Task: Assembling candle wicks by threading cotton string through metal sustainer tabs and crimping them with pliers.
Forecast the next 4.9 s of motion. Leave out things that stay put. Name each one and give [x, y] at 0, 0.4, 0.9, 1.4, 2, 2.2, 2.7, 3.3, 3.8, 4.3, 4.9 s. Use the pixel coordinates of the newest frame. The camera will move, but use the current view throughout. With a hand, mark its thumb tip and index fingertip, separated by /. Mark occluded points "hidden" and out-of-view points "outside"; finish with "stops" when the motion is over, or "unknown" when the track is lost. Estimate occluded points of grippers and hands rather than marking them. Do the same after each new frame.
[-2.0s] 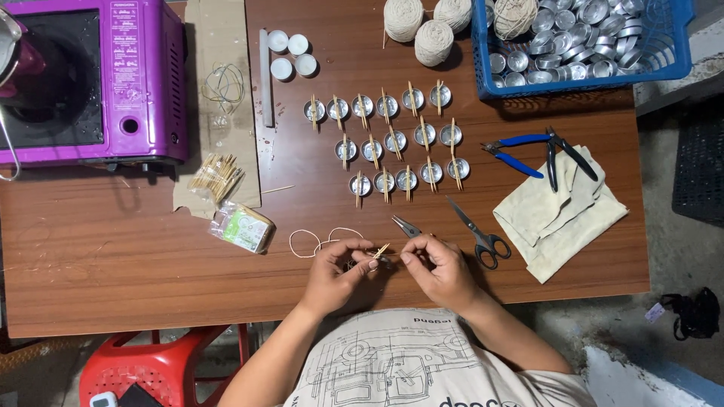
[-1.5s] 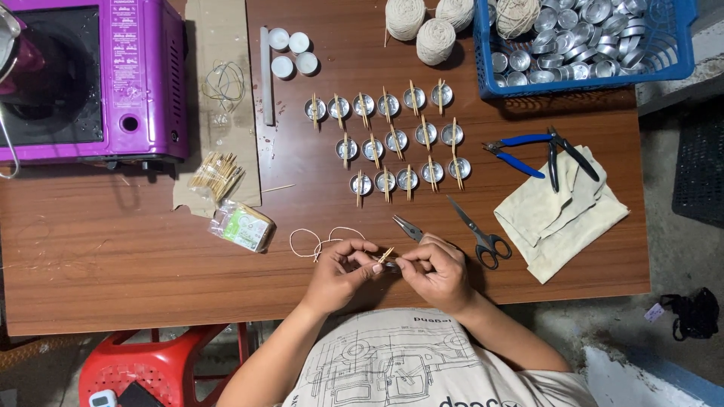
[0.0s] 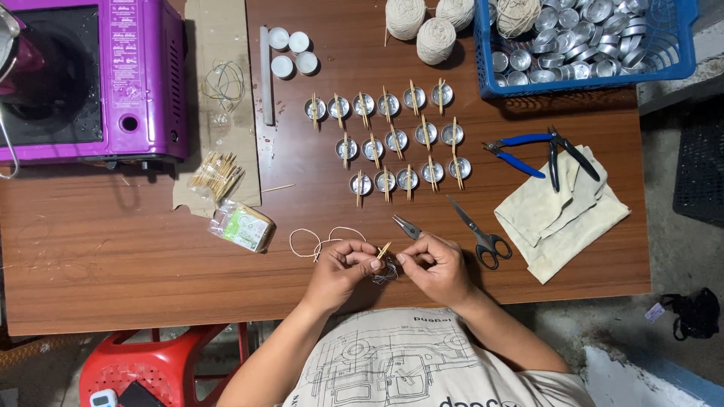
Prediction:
pair of wooden toothpicks: [380, 254] [379, 255] [385, 261] [391, 269] [377, 250] [375, 251] [389, 271] [375, 249] [392, 277] [377, 251] [390, 272]
coil of thin dark wire: [385, 272] [382, 273] [382, 281] [386, 288] [378, 269] [377, 272] [381, 291] [375, 268] [383, 295] [375, 270] [383, 292]
left hand: [382, 263]/[376, 249] [380, 262]/[378, 249] [385, 267]/[385, 255] [386, 277]/[389, 271] [377, 258]/[378, 251] [376, 258]/[376, 248] [382, 279]/[385, 274] [371, 257]/[373, 251] [385, 283]/[386, 281] [370, 262]/[373, 257] [387, 278]/[389, 271]
right hand: [401, 256]/[403, 257] [398, 256]/[400, 257] [397, 259]/[395, 259] [391, 254]/[391, 256] [385, 266]/[388, 269] [391, 260]/[391, 264] [385, 255]/[388, 255] [387, 265]/[387, 267] [387, 262]/[389, 262] [382, 261]/[383, 263] [388, 268]/[390, 267]

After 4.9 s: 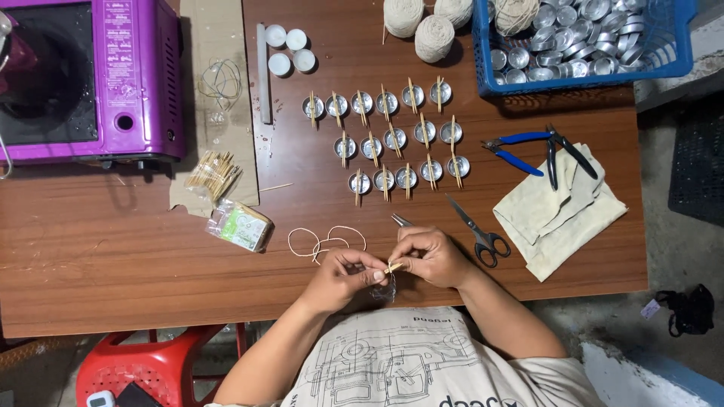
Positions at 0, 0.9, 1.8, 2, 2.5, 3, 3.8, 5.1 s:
pair of wooden toothpicks: [390, 269] [392, 240] [390, 240] [387, 239] [383, 236] [379, 233] stops
coil of thin dark wire: [384, 289] [406, 267] [402, 270] [398, 267] [395, 273] [388, 277] [405, 252] [405, 252]
black-handled scissors: [480, 234] [480, 234] [480, 234] [480, 234] [480, 234] [480, 234] [480, 234] [448, 287]
left hand: [387, 275]/[389, 268] [395, 248]/[389, 240] [391, 247]/[390, 242] [383, 245]/[387, 242] [379, 242]/[381, 239] [375, 237]/[377, 232] stops
right hand: [388, 265]/[391, 265] [396, 239]/[392, 236] [394, 238]/[397, 241] [394, 236]/[395, 239] [391, 237]/[391, 241] [390, 240]/[388, 243] [443, 261]/[441, 240] [443, 312]/[439, 283]

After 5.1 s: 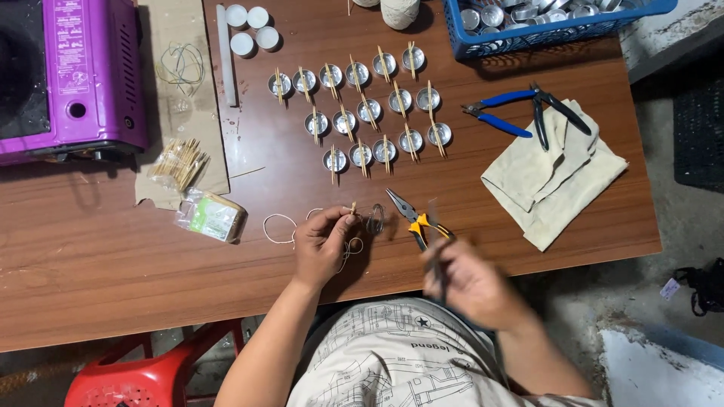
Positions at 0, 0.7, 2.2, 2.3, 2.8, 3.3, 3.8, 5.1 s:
pair of wooden toothpicks: [353, 210] [354, 212] [349, 211] [348, 210] [347, 211] [354, 216] [350, 218] [345, 226]
black-handled scissors: [437, 262] [376, 273] [386, 266] [393, 269] [464, 209] [464, 203] [463, 212] [463, 212]
yellow and black needle-nose pliers: [416, 220] [416, 220] [416, 220] [416, 220] [416, 220] [416, 220] [423, 228] [392, 266]
right hand: [432, 289]/[425, 257] [378, 305]/[367, 278] [387, 289]/[372, 270] [397, 293]/[378, 279] [473, 238]/[476, 214] [476, 229]/[470, 208] [421, 246]/[436, 204] [392, 290]/[383, 246]

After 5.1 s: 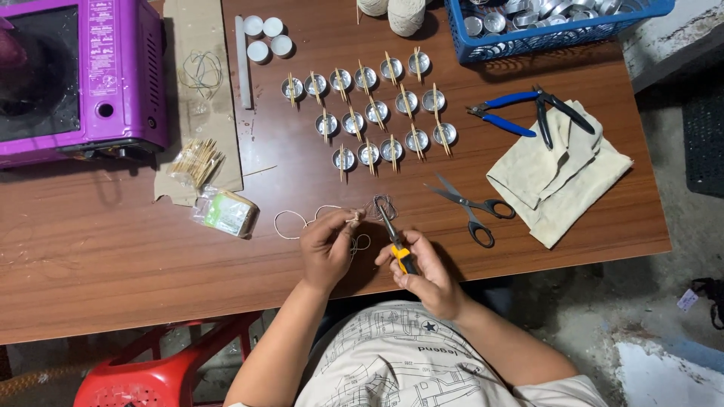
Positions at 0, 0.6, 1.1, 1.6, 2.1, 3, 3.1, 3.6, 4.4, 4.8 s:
left hand: [358, 220]/[358, 217] [355, 221]/[353, 220] [360, 225]/[362, 223] [367, 230]/[368, 230] [363, 230]/[365, 231] stops
right hand: [400, 283]/[391, 240] [394, 270]/[394, 251] [428, 253]/[429, 247] [421, 255]/[420, 250] [419, 255]/[418, 251] [419, 255]/[418, 251] [418, 254]/[417, 251] [416, 253]/[416, 249] [417, 249]/[413, 245] [413, 251]/[397, 244]

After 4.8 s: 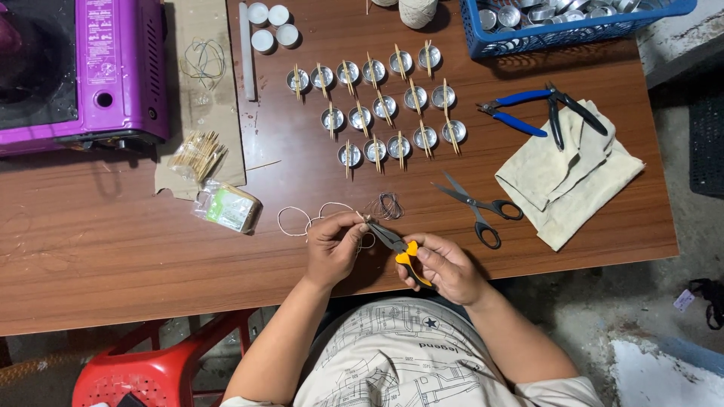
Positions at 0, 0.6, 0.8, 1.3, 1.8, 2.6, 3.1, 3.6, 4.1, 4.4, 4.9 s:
pair of wooden toothpicks: [364, 220] [359, 244] [359, 259] [345, 210] [367, 227] [362, 231] [366, 234] stops
yellow and black needle-nose pliers: [406, 251] [396, 274] [398, 285] [409, 259] [415, 243] [420, 247] [412, 257] stops
left hand: [367, 225]/[368, 224] [361, 231]/[364, 237] [357, 242]/[361, 247] [348, 216]/[348, 213] [371, 236]/[370, 229] [364, 240]/[365, 234] [368, 242]/[366, 235] [371, 242]/[368, 236] [374, 244]/[368, 237] [375, 245]/[370, 240] [367, 244]/[366, 240]
right hand: [418, 249]/[402, 242] [405, 265]/[390, 276] [404, 274]/[387, 287] [407, 275]/[397, 246] [428, 254]/[419, 246] [425, 261]/[418, 236] [413, 269]/[408, 244] [410, 269]/[404, 246] stops

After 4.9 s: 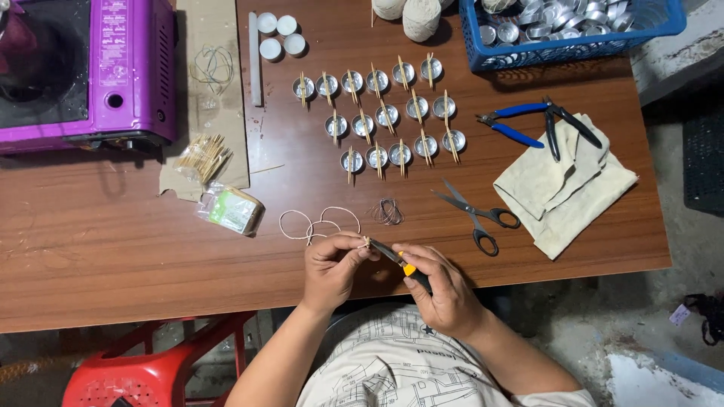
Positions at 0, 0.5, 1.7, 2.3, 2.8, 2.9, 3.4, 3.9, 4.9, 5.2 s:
pair of wooden toothpicks: [366, 243] [372, 246] hidden [385, 243] [384, 242] [384, 242] [382, 245] [388, 246] [400, 247] [394, 249]
white cotton wick string: [313, 227] [313, 225] [317, 227] [326, 238] [325, 238] [322, 234] [315, 226] [356, 252] [320, 227] [320, 229]
yellow and black needle-nose pliers: [407, 267] [407, 271] [411, 270] [418, 262] [419, 265] [420, 266] [413, 268] [417, 249] [433, 224] [433, 224]
left hand: [367, 251]/[367, 246] [369, 252]/[369, 248] [381, 259]/[368, 251] [382, 258]/[390, 261] [395, 261]/[396, 258] [395, 260]/[393, 256] [364, 237]/[372, 234] [360, 228]/[358, 229] [389, 254]/[383, 256] [382, 253]/[377, 261]
right hand: [406, 278]/[403, 256] [409, 287]/[406, 262] [409, 281]/[402, 255] [411, 273]/[412, 242] [412, 279]/[412, 245] [413, 279]/[411, 246] [420, 274]/[401, 264] [417, 265]/[409, 239] [414, 258]/[422, 230] [415, 251]/[398, 241]

